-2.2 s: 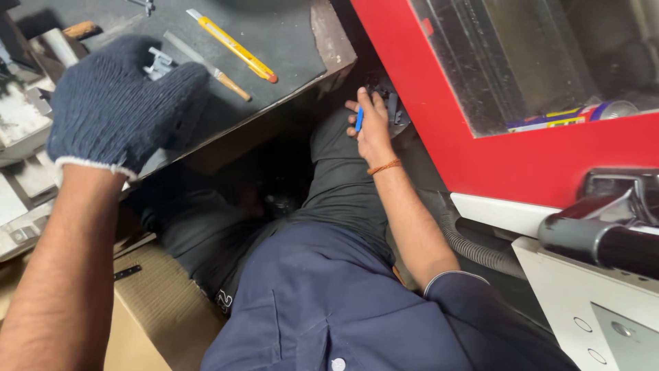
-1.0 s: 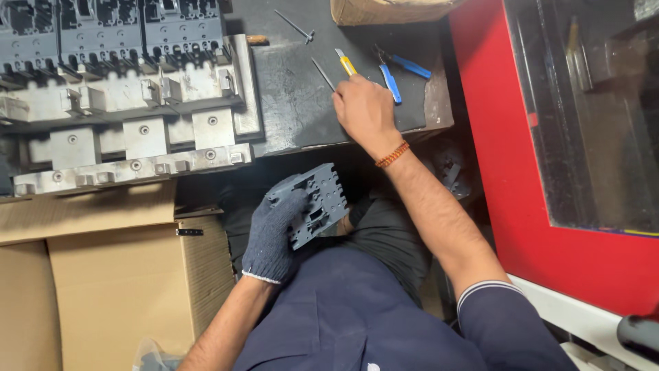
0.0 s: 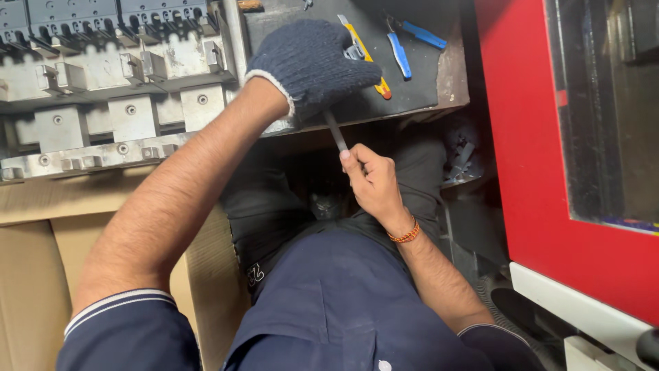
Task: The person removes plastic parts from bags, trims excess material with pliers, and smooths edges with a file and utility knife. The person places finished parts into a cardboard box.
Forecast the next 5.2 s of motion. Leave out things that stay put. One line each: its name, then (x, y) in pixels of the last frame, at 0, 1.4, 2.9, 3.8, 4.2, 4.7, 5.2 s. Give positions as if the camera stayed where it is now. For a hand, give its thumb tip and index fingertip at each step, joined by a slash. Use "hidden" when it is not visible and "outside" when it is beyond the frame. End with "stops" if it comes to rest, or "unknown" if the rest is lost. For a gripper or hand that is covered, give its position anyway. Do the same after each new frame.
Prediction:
wooden-handled file: (339, 139) (318, 112) (349, 164) (330, 124) (328, 115) (357, 155) (318, 58)
grey molded plastic housing: (352, 54) (348, 51) (341, 67) (336, 65) (337, 59) (328, 58) (304, 192)
left hand: (374, 76)/(338, 64) (367, 78)/(339, 65) (335, 85)/(326, 72) (336, 91)/(317, 88) (337, 82)/(313, 86) (347, 81)/(311, 88) (303, 189)/(307, 165)
right hand: (345, 152)/(351, 172) (324, 109)/(329, 133) (351, 172)/(354, 188) (335, 131)/(339, 155) (331, 116)/(335, 140) (366, 165)/(364, 181) (335, 77)/(343, 72)

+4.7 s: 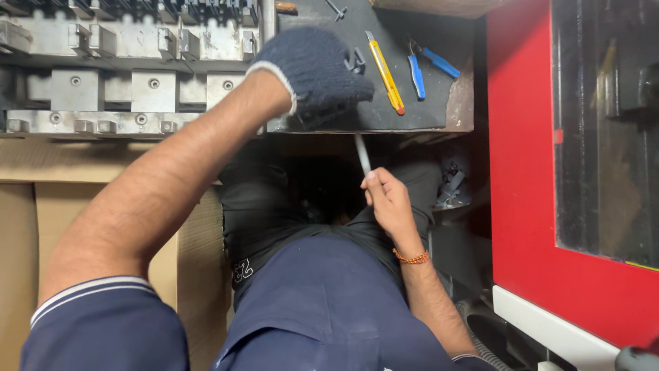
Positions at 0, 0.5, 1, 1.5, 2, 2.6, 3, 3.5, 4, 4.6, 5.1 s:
wooden-handled file: (364, 161) (346, 61) (348, 111) stops
yellow utility knife: (385, 73) (385, 73) (379, 74) (360, 196) (355, 208) (387, 195) (403, 203) (381, 196) (357, 193) (356, 198) (362, 192)
grey molded plastic housing: (352, 64) (313, 188) (308, 173) (309, 164) (308, 167) (327, 191) (350, 156) (303, 161) (298, 165) stops
left hand: (368, 88)/(330, 90) (312, 186)/(319, 163) (294, 162)/(302, 148) (300, 162)/(303, 152) (301, 162)/(304, 154) (317, 171)/(329, 162) (293, 159)/(327, 137) (294, 173)/(321, 144) (293, 175)/(317, 148) (287, 172)/(315, 144) (281, 169)/(314, 142)
right hand: (368, 174)/(364, 189) (352, 84)/(360, 81) (377, 89)/(383, 87) (354, 194)/(355, 189) (346, 215)/(349, 211) (370, 201)/(366, 183) (361, 203)/(373, 185) (368, 191)/(367, 183) (348, 197)/(352, 192) (343, 198)/(349, 193) (351, 198)/(355, 189)

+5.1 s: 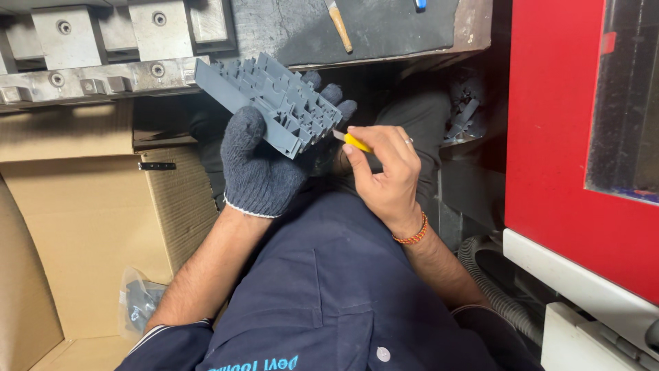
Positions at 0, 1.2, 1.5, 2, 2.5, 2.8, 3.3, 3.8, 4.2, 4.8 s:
yellow utility knife: (357, 143) (322, 154) (324, 157) (328, 160) (369, 149) (344, 180) (318, 174) (319, 177) (381, 147) outside
grey molded plastic housing: (269, 103) (299, 170) (304, 172) (307, 173) (295, 132) (280, 128) (288, 142) (291, 149) (276, 141) (65, 162)
left hand: (246, 117)/(295, 71) (279, 128)/(318, 131) (286, 131)/(315, 141) (291, 129)/(319, 141) (266, 152)/(314, 125) (301, 203)/(306, 128) (310, 213)/(300, 149) (310, 212)/(300, 151) (286, 210)/(287, 130) (93, 184)/outside
right hand: (350, 143)/(354, 131) (330, 159)/(321, 149) (325, 163)/(321, 155) (331, 164)/(328, 155) (361, 152)/(355, 134) (339, 181)/(337, 165) (325, 185)/(328, 176) (328, 187)/(330, 177) (377, 151)/(375, 139) (343, 50)/(351, 25)

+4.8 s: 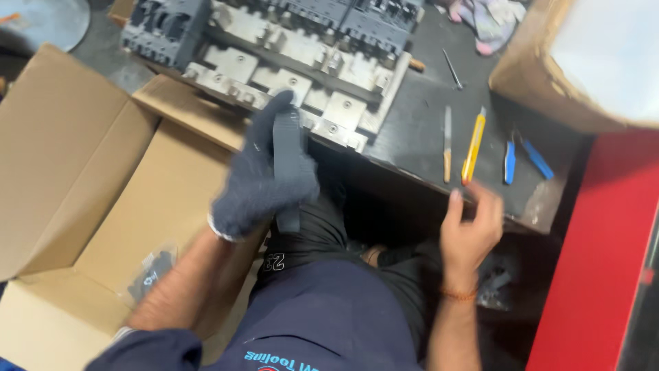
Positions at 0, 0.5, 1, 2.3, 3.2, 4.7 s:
grey molded plastic housing: (288, 167) (222, 42) (223, 38) (223, 22) stops
grey molded plastic housing: (383, 21) (383, 21) (383, 21) (367, 3) (356, 68) (355, 121)
left hand: (314, 188)/(290, 97) (263, 63)/(232, 23) (271, 43)/(246, 23) (431, 39)/(421, 2) (407, 98)/(402, 40) (409, 236)/(406, 228)
right hand: (451, 195)/(464, 185) (367, 233)/(370, 228) (367, 234)/(370, 230) (376, 225)/(380, 221) (484, 171)/(485, 164) outside

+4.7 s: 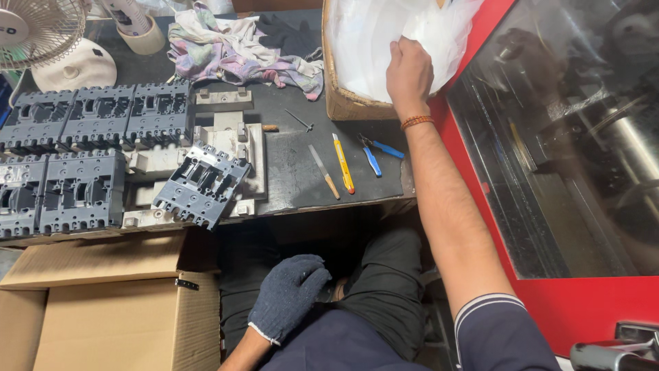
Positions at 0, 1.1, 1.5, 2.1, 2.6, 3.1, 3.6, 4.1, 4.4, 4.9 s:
grey molded plastic housing: (202, 185) (202, 185) (202, 185) (202, 185) (202, 185) (202, 185) (202, 185) (218, 201) (207, 248) (343, 270)
clear plastic bag: (422, 31) (345, 291) (347, 287) (335, 274) (331, 265) (337, 261) (318, 279) (323, 294) (320, 269) (328, 299)
left hand: (323, 275)/(322, 269) (328, 275)/(336, 275) (320, 278)/(331, 275) (344, 282)/(333, 290) (315, 262)/(314, 250) (325, 271)/(322, 267) (304, 269)/(304, 253) (307, 273)/(306, 270) (315, 278)/(312, 272) (310, 263)/(310, 256)
right hand: (391, 46)/(395, 49) (351, 266)/(354, 258) (359, 256)/(362, 258) (342, 265)/(347, 256) (336, 280)/(342, 270) (323, 262)/(322, 248) (307, 274)/(304, 261) (225, 230)/(248, 212) (231, 266)/(232, 239) (355, 283)/(357, 261)

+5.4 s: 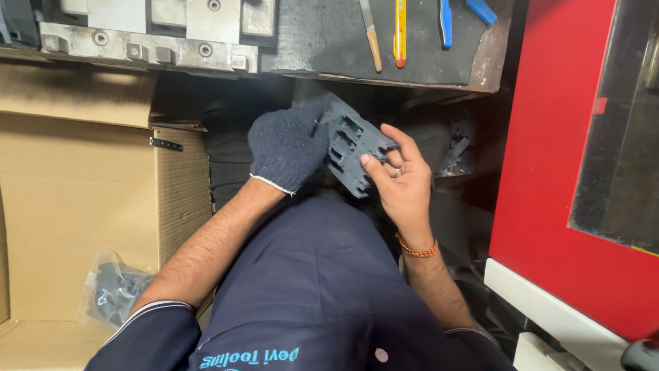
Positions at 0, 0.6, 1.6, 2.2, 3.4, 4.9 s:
grey molded plastic housing: (355, 144) (341, 134) outside (36, 285) stops
clear plastic bag: (321, 118) (334, 123) outside (32, 279) stops
left hand: (323, 126)/(320, 112) (340, 162)/(336, 141) outside (205, 172)/(193, 157) (329, 142)/(324, 131) (345, 151)/(351, 123)
right hand: (364, 159)/(379, 125) (356, 156)/(361, 131) (277, 169)/(276, 163) (306, 143)/(309, 133) (382, 78)/(392, 74) (443, 65)/(470, 53)

